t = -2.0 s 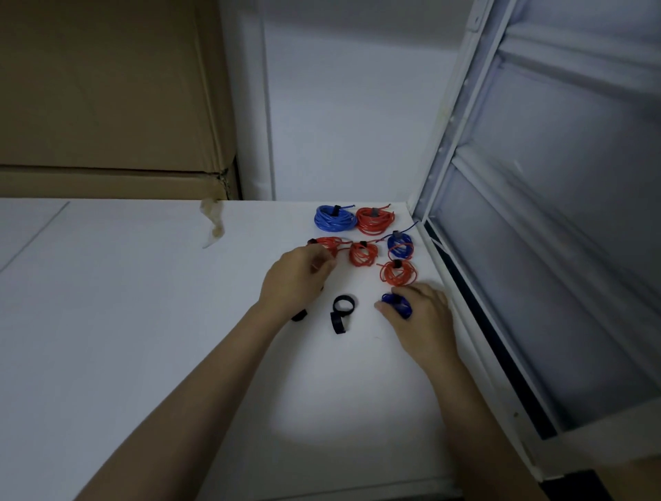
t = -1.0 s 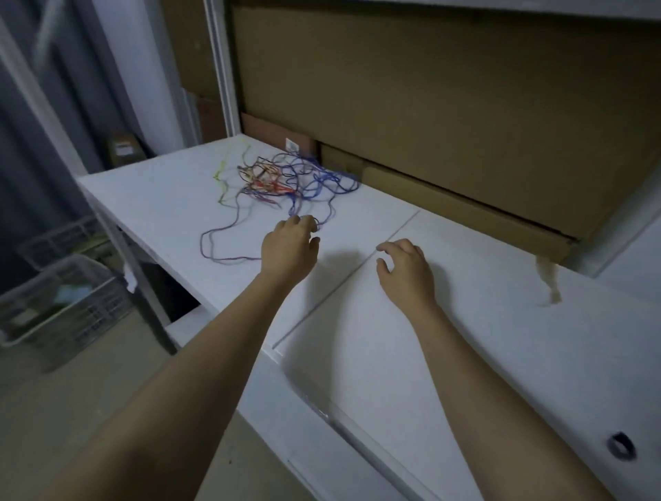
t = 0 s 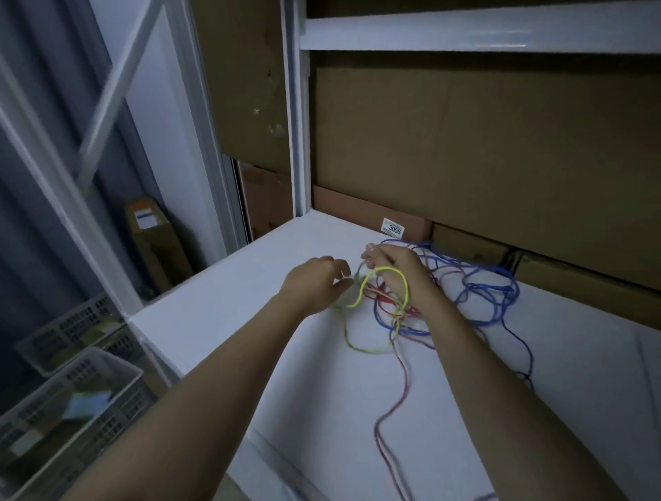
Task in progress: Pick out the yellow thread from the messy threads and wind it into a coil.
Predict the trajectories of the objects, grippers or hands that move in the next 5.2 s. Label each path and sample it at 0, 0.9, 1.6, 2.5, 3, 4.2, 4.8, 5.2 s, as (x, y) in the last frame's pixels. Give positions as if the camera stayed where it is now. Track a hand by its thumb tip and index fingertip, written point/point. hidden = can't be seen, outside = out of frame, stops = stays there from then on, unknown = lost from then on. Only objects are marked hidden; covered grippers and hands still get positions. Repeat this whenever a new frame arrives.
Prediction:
yellow thread: (376, 294) (334, 271) (318, 242) (337, 257) (337, 256) (339, 250) (342, 259) (327, 230)
tangle of red and blue threads: (444, 294) (395, 274) (345, 240) stops
left hand: (348, 278)/(348, 271) (342, 252)/(324, 269) (348, 245)/(346, 253) (422, 205)/(408, 225) (408, 217)/(413, 227) (404, 202)/(403, 198) (374, 184)/(380, 187) (426, 130)/(411, 152)
right hand: (367, 248)/(362, 262) (462, 259)/(450, 267) (480, 194)/(469, 188) (460, 224)/(454, 218) (437, 241)/(430, 235) (468, 191)/(491, 154) (483, 195)/(479, 193) (422, 140)/(441, 135)

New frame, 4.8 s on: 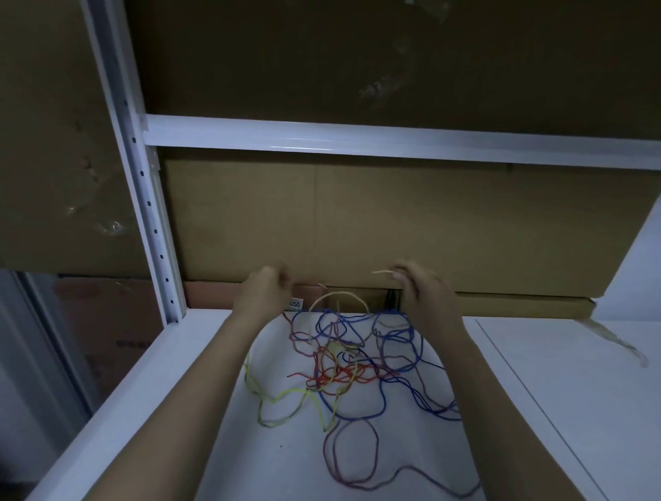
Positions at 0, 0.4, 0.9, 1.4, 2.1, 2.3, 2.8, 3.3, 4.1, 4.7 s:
yellow thread: (315, 380) (327, 370) (305, 380) (258, 390) (268, 409) (256, 398) (319, 393) (323, 392) (295, 363) (298, 344)
left hand: (287, 277)/(290, 276) (348, 231)/(345, 254) (294, 228)/(312, 243) (241, 261)/(257, 271) (233, 255)/(247, 263) (241, 270)/(239, 286) (275, 292)/(286, 324) (294, 296)/(285, 306) (262, 259)/(280, 265) (293, 339)/(260, 341)
right hand: (397, 271)/(390, 268) (349, 241)/(363, 235) (350, 258)/(331, 266) (273, 355)/(275, 362) (268, 324)/(256, 334) (266, 354)/(265, 371) (301, 293)/(289, 305) (306, 329)/(306, 339) (291, 354)/(292, 355) (308, 352)/(307, 333)

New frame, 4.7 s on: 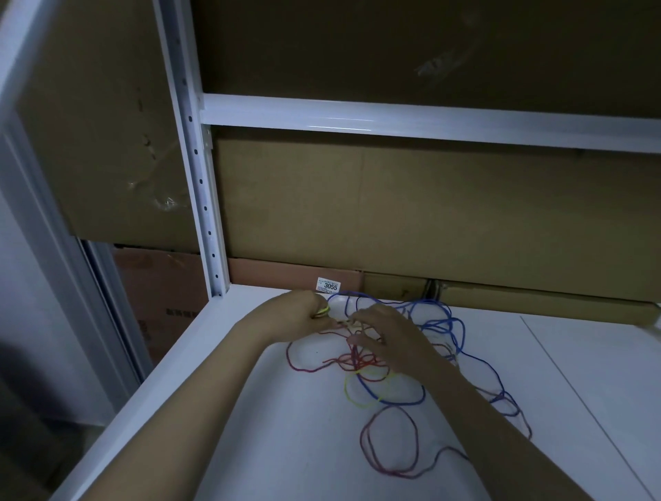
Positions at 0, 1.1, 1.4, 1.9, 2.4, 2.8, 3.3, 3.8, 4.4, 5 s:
yellow thread: (341, 325) (314, 261) (344, 266) (307, 281) (338, 310) (344, 332) (338, 313) (330, 273) (313, 275) (354, 301)
left hand: (336, 320)/(306, 320) (308, 254)/(296, 276) (316, 283)/(308, 312) (304, 259)/(320, 267) (336, 296)/(326, 313) (334, 307)/(326, 331) (335, 291)/(312, 322) (295, 233)/(301, 257) (282, 231)/(302, 224) (351, 305)/(324, 326)
right hand: (350, 334)/(349, 316) (328, 308)/(317, 315) (385, 252)/(374, 252) (334, 331)/(319, 302) (349, 314)/(344, 318) (330, 334)/(347, 344) (378, 346)/(376, 338) (360, 343)/(362, 322) (348, 317)/(344, 340) (410, 277)/(399, 302)

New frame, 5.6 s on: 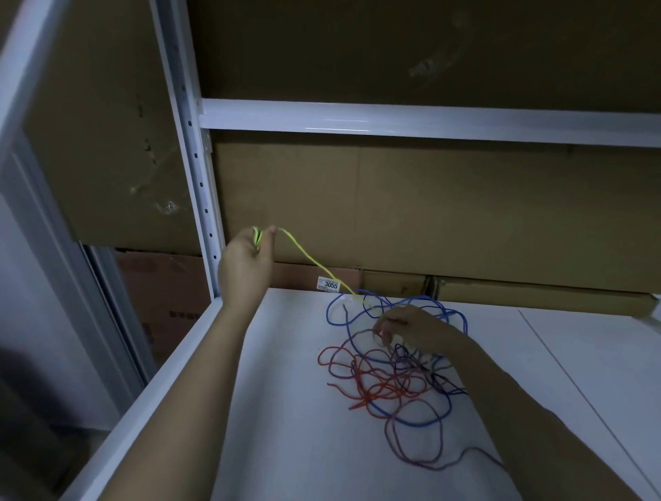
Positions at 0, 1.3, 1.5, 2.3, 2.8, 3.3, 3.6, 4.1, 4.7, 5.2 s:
yellow thread: (284, 240) (343, 166) (331, 200) (331, 258) (304, 209) (331, 205) (340, 205) (327, 189) (285, 222) (334, 278)
tangle of red and blue threads: (398, 372) (395, 360) (395, 360) (395, 360) (406, 371) (383, 364) stops
left hand: (271, 225)/(256, 257) (332, 175)/(332, 220) (318, 164)/(345, 198) (341, 252)/(324, 276) (284, 190)/(285, 218) (288, 199)/(291, 236) (282, 206)/(281, 244) (289, 206)/(285, 243) (254, 197)/(276, 210) (331, 256)/(340, 299)
right hand: (383, 322)/(380, 339) (388, 138)/(370, 143) (339, 232)/(329, 247) (358, 309)/(369, 318) (348, 372)/(361, 312) (392, 235)/(387, 240) (391, 225)/(385, 228) (372, 189)/(362, 194) (354, 309)/(345, 308) (359, 248)/(352, 264)

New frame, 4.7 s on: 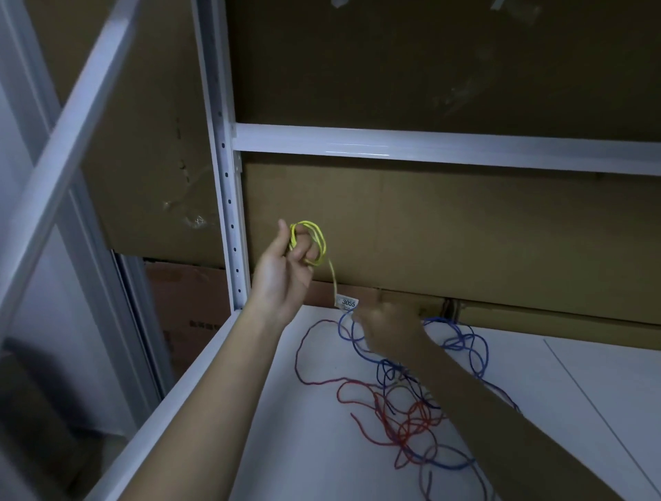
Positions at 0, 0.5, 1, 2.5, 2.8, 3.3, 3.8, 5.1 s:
yellow thread: (310, 243) (356, 299) (319, 247) (345, 324) (338, 314) (375, 334) (399, 335) outside
left hand: (283, 218)/(304, 232) (353, 277)/(361, 320) (326, 246)/(331, 257) (364, 345)/(336, 336) (352, 317)/(323, 327) (367, 306)/(361, 339) (405, 338)/(408, 354) outside
right hand: (373, 331)/(365, 329) (382, 271)/(375, 286) (343, 317)/(325, 330) (370, 338)/(360, 331) (372, 340)/(374, 356) (436, 338)/(431, 328) (408, 411)/(415, 417) outside

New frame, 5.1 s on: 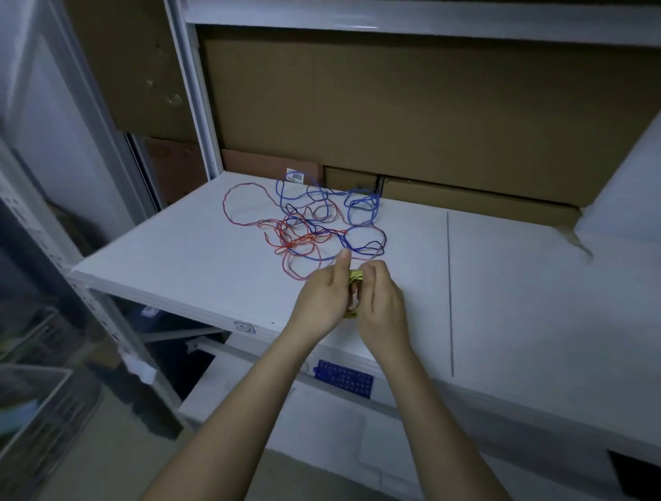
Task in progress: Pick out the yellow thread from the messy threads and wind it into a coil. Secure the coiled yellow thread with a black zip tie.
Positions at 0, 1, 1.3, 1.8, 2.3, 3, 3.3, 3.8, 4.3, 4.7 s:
yellow thread: (354, 291) outside outside outside outside outside outside stops
left hand: (347, 247)/(351, 296) outside outside outside outside outside outside outside outside outside
right hand: (364, 269)/(355, 278) outside outside outside outside outside outside outside outside outside

